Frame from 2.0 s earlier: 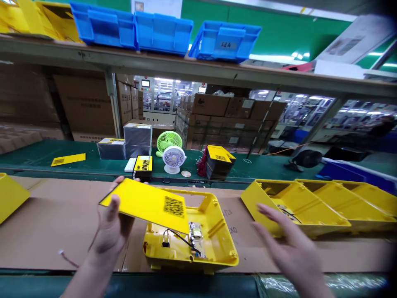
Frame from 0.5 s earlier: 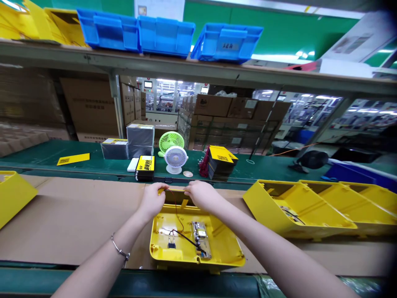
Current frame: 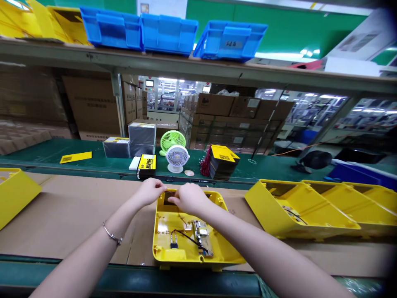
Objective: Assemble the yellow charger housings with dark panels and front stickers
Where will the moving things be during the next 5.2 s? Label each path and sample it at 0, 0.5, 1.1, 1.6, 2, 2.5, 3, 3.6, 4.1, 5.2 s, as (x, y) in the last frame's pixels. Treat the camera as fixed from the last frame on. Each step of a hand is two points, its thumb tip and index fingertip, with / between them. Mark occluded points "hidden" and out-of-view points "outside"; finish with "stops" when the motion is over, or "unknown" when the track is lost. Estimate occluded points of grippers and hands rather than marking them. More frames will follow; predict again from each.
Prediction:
yellow charger housing: (196, 232) (196, 232) (185, 207) (183, 212) stops
yellow QR panel with dark back: (177, 199) (175, 198) (186, 186) (183, 196) (184, 197) (184, 196) (184, 197) (191, 195) stops
yellow printed front sticker: hidden hidden hidden hidden (149, 160) (147, 163) (152, 143) (170, 254) (187, 247) (166, 216)
white 3M backing paper: hidden hidden hidden hidden hidden hidden (152, 143) (170, 254) (187, 248) (189, 227)
left hand: (167, 187)/(165, 193) (160, 193)/(165, 191) (152, 199)/(165, 195) (174, 192)/(168, 177) (161, 166)/(160, 169) (144, 177)/(147, 171) (135, 151)/(133, 147) (187, 218)/(186, 197) (179, 216)/(212, 229) (149, 186)/(184, 187)
right hand: (170, 197)/(180, 199) (181, 204)/(176, 205) (216, 203)/(211, 203) (196, 198)/(199, 178) (199, 182)/(196, 184) (197, 186)/(197, 185) (201, 181)/(199, 184) (185, 210)/(184, 211) (206, 208)/(202, 206) (219, 238)/(219, 242)

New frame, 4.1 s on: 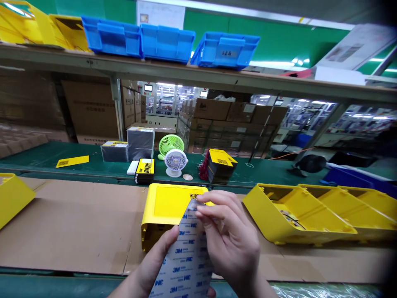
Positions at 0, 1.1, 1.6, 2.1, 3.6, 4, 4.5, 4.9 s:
yellow printed front sticker: (185, 257) (164, 223) (150, 207) (156, 216) (182, 203) stops
white 3M backing paper: (185, 257) (187, 234) hidden hidden hidden hidden hidden hidden
left hand: (178, 223)/(210, 236) (147, 192)/(183, 193) (129, 179)/(159, 173) (133, 184)/(165, 177) (170, 218)/(171, 188) (179, 211)/(174, 186) (173, 211)/(171, 185) (173, 214)/(172, 187)
right hand: (204, 214)/(201, 213) (218, 245)/(218, 250) unknown

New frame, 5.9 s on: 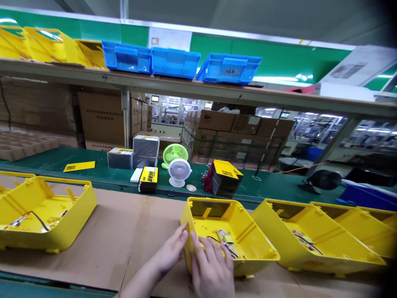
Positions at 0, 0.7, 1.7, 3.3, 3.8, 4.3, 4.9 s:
yellow charger housing: (226, 237) (241, 230) (244, 231) (244, 231) (244, 231) (244, 231) (265, 226)
yellow QR panel with dark back: (226, 169) (226, 169) (222, 163) (160, 242) (158, 239) (159, 242) (158, 245)
left hand: (185, 231)/(189, 225) (170, 226)/(170, 227) (169, 224)/(168, 225) (159, 226)/(167, 223) (154, 214)/(169, 218) (154, 218)/(167, 221) (153, 219)/(167, 223)
right hand: (193, 254)/(191, 235) (227, 238)/(231, 222) (227, 166)/(226, 163) (184, 247)/(172, 242) unknown

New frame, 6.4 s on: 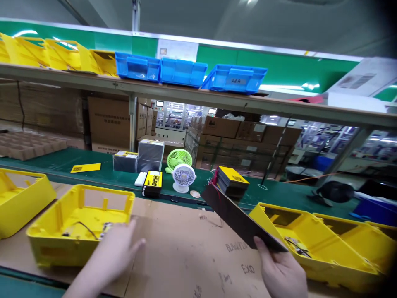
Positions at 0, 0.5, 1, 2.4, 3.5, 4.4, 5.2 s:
yellow charger housing: (84, 225) (185, 261) (191, 265) (191, 265) (196, 262) (197, 264) (188, 236)
yellow QR panel with dark back: (243, 219) (209, 210) (184, 205) (183, 213) (180, 221) (178, 222) (189, 216)
left hand: (140, 240)/(136, 220) (161, 213)/(162, 195) (164, 202)/(168, 196) (170, 212)/(175, 208) (164, 216)/(173, 207) (160, 214)/(166, 215) (156, 232)/(167, 222)
right hand: (256, 238)/(255, 232) (227, 216)/(224, 209) (201, 206)/(198, 199) (195, 213)/(182, 195) (188, 216)/(189, 217) (186, 232)/(177, 234) (217, 239)/(215, 238)

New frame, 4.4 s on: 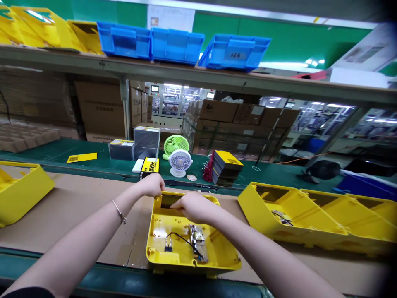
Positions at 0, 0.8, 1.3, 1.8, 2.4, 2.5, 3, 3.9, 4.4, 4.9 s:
yellow charger housing: (191, 234) (182, 213) (183, 217) stops
yellow QR panel with dark back: (174, 201) (183, 194) (183, 201) (185, 201) (185, 200) (185, 199) (184, 201) (171, 195) stops
yellow printed front sticker: hidden (152, 163) (152, 163) (152, 163) (152, 163) (153, 163) (151, 146) (174, 245) (176, 231) (182, 229)
white 3M backing paper: hidden hidden hidden hidden hidden hidden (151, 146) (177, 249) (179, 237) (184, 236)
left hand: (157, 195)/(163, 195) (153, 210)/(163, 202) (170, 185)/(168, 185) (167, 185)/(167, 186) (154, 180)/(152, 168) (150, 182)/(151, 172) (136, 153)/(134, 152) (187, 224)/(195, 211) (167, 209)/(198, 219) (186, 224)/(201, 220)
right hand: (181, 209)/(173, 212) (210, 213)/(208, 213) (197, 192)/(196, 185) (199, 190)/(197, 187) (196, 190)/(196, 190) (197, 189)/(196, 190) (198, 188)/(196, 190) (190, 206)/(192, 206) (204, 218)/(200, 214) (198, 214)/(198, 208)

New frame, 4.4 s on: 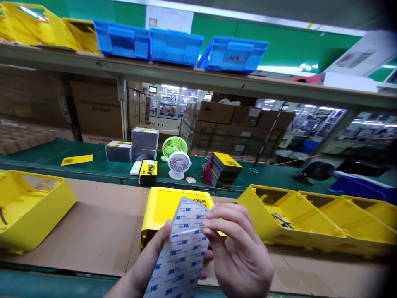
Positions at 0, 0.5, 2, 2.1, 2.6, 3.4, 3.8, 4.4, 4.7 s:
yellow printed front sticker: (181, 250) (189, 248) (172, 230) (184, 239) (189, 204) (191, 205) (187, 205) (185, 204) (182, 205)
left hand: (168, 218)/(201, 227) (190, 235)/(205, 230) (146, 191)/(177, 186) (153, 198)/(182, 192) (179, 227)/(182, 191) (187, 232)/(188, 199) (162, 219)/(164, 190) (178, 221)/(178, 192) (183, 218)/(179, 190)
right hand: (208, 228)/(205, 225) (202, 223)/(201, 218) (235, 276)/(248, 256) (211, 270)/(209, 253) (215, 212)/(220, 192) (218, 224)/(213, 209) (216, 220)/(210, 189) (195, 217)/(191, 193) (191, 211)/(193, 190)

